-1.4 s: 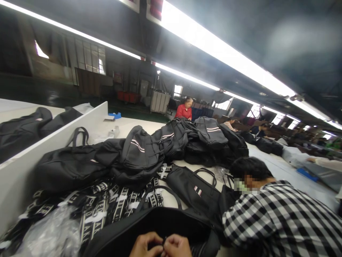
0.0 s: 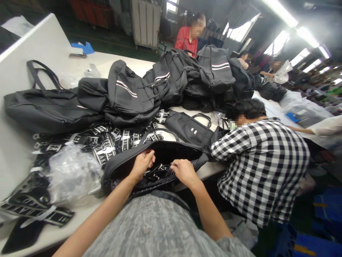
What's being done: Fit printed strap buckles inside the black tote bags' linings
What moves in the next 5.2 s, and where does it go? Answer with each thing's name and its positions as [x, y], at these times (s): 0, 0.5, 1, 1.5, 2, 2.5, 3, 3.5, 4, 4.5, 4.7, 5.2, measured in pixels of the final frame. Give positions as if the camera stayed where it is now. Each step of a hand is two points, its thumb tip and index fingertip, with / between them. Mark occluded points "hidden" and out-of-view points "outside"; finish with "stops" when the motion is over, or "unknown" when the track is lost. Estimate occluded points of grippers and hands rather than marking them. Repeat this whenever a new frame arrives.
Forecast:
black tote bag with patterned lining: [155, 166] [154, 166] [153, 166] [151, 168] [165, 156] [161, 158] [150, 167] [159, 165] [158, 166] [153, 165] [152, 163] [151, 162]
left hand: [156, 151]/[154, 153] [167, 147]/[168, 150] [167, 157]/[166, 161] [165, 156]/[164, 159] [169, 159]/[167, 158] [169, 161]/[166, 158] [169, 159]/[169, 162] [169, 161]/[171, 161] [169, 160]/[170, 158] [169, 161]/[167, 162] [168, 158]/[167, 159] [165, 155]/[165, 156]
right hand: [173, 166]/[171, 170] [171, 153]/[169, 155] [166, 159]/[166, 161] [172, 154]/[171, 154] [172, 152]/[171, 152] [165, 157]/[166, 159] [166, 157]/[168, 160] [168, 160]/[169, 159] [168, 157]/[167, 159] [173, 157]/[173, 155] [171, 152]/[173, 150] [168, 148]/[168, 149]

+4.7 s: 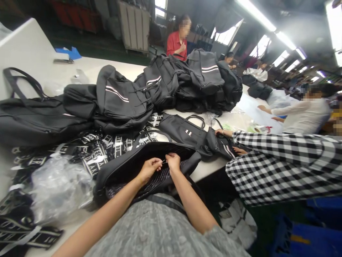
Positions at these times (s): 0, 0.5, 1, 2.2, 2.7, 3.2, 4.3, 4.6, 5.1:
black tote bag with patterned lining: [147, 168] [146, 167] [146, 169] [147, 169] [149, 160] [139, 174] [148, 174] stops
left hand: [163, 162]/[162, 163] [160, 159]/[160, 160] [158, 157]/[157, 158] [158, 158]/[157, 159] [157, 158]/[156, 159] [157, 158]/[157, 158] [162, 164]/[165, 164] [163, 164]/[166, 164] [164, 158]/[166, 159]
right hand: [166, 155]/[168, 154] [163, 151]/[163, 153] [165, 155]/[166, 155] [168, 158]/[166, 160] [168, 156]/[169, 152] [168, 156]/[168, 156] [168, 164]/[168, 164] [168, 164]/[167, 165] [166, 157]/[165, 159]

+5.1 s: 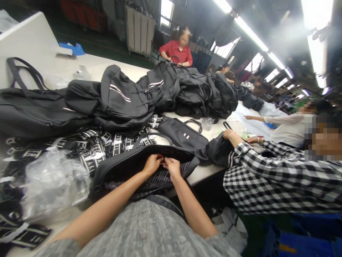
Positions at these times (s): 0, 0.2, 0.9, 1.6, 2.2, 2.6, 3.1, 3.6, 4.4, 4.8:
black tote bag with patterned lining: [145, 171] [142, 172] [141, 169] [142, 171] [141, 171] [144, 168] [157, 155] [160, 156] [143, 169] [144, 169]
left hand: [162, 159]/[165, 159] [162, 157]/[165, 157] [162, 155]/[164, 155] [164, 161]/[164, 156] [161, 159]/[161, 158] [158, 158]/[159, 158] [155, 156]/[156, 157] [157, 155]/[157, 156] [160, 156]/[160, 155] [158, 158]/[159, 158]

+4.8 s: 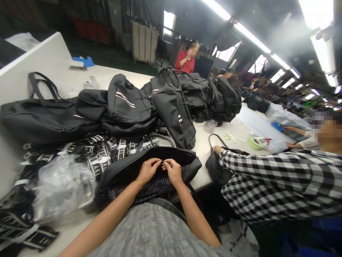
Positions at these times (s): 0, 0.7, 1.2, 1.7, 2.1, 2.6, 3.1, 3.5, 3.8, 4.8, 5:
left hand: [161, 162]/[162, 163] [162, 164]/[163, 167] [162, 167]/[164, 169] [156, 160]/[156, 158] [151, 161]/[152, 160] [158, 202]/[160, 185] [157, 164]/[148, 169] [153, 159]/[152, 158] [155, 158]/[155, 157] [154, 176]/[153, 174] [157, 177]/[158, 175]
right hand: [165, 162]/[164, 163] [165, 164]/[163, 165] [164, 166]/[161, 168] [170, 163]/[167, 161] [162, 171]/[158, 167] [179, 169]/[176, 167] [169, 181]/[164, 176] [153, 186]/[148, 185] [156, 198]/[155, 199] [166, 176]/[163, 174] [167, 182]/[165, 182]

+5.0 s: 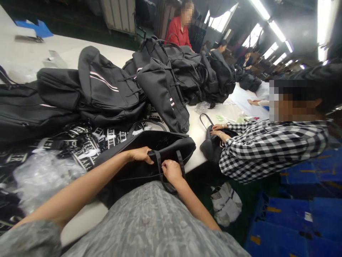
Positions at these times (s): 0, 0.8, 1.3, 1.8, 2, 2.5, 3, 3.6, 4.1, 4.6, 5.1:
black tote bag with patterned lining: [149, 161] [147, 164] [146, 164] [146, 164] [145, 165] [155, 148] [154, 155] [145, 167] [145, 168] [145, 169] [153, 152]
right hand: [164, 167]/[161, 167] [165, 171]/[164, 173] [164, 171]/[163, 173] [168, 169]/[166, 170] [166, 170]/[164, 170] [163, 170]/[161, 168] [161, 173]/[162, 169] [163, 167]/[163, 168] [163, 180]/[167, 172] [163, 172]/[165, 171] [165, 176]/[165, 174]

